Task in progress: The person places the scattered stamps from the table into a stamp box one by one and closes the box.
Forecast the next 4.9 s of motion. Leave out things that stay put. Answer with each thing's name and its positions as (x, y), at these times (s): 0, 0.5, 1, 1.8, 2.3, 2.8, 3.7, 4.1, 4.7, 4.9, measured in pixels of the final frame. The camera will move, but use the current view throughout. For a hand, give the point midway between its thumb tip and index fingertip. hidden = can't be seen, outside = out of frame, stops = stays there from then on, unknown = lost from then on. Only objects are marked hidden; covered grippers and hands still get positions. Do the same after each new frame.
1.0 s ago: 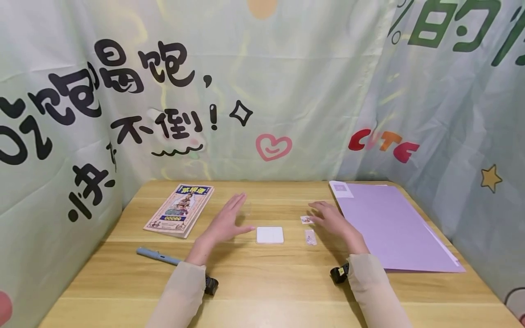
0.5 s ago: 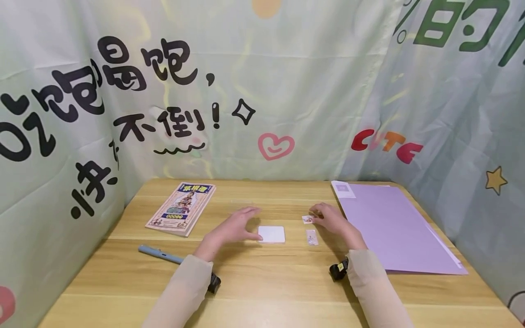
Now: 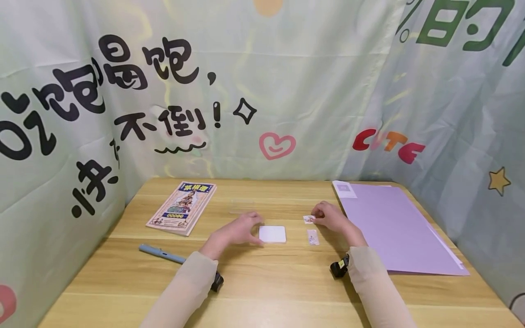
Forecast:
white stamp with orange picture: (309, 220) (310, 219) (310, 219) (310, 219) (307, 217) (298, 218) (278, 224) (271, 227) (267, 229) (267, 230)
right hand: (317, 219) (318, 220) (318, 219) (319, 217) (316, 216) (306, 217) (286, 223) (279, 226) stops

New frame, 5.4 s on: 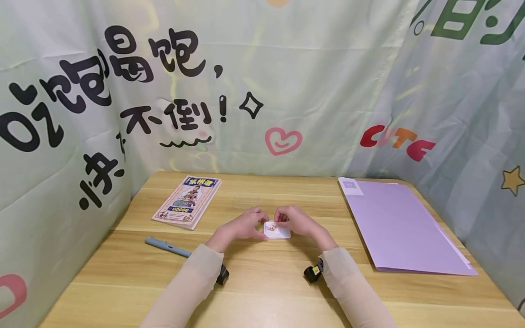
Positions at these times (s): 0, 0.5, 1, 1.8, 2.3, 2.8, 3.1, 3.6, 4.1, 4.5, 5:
right hand: (280, 225) (280, 227) (280, 226) (286, 224) (300, 225) (317, 227) (323, 231) (324, 232) (324, 230) (325, 228) (321, 225)

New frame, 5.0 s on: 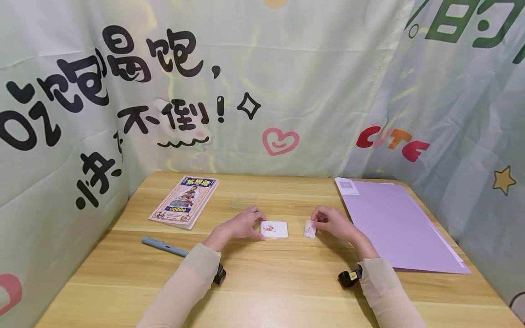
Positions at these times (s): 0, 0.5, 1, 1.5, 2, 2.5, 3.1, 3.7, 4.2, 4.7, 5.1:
pale purple stamp: (310, 229) (297, 228) (288, 227) (282, 229) stops
right hand: (317, 225) (305, 222) (294, 222) (289, 221) stops

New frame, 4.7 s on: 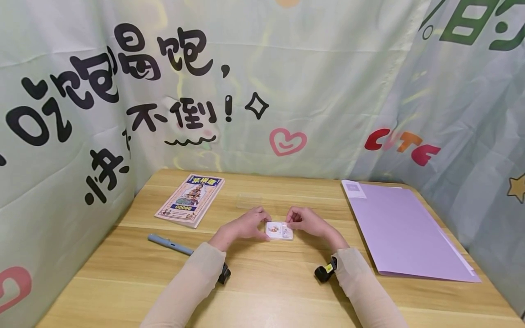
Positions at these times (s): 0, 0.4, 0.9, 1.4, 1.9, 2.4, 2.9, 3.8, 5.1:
clear plastic box lid: (249, 201) (249, 201) (249, 201) (249, 201) (249, 201) (249, 201) (251, 204) (266, 210) (281, 228)
left hand: (275, 232) (275, 232) (276, 231) (275, 229) (252, 203) (246, 202) (247, 207) (263, 211) (276, 231)
right hand: (291, 225) (292, 224) (294, 222) (291, 211) (276, 204) (264, 204) (261, 210) (277, 211) (291, 232)

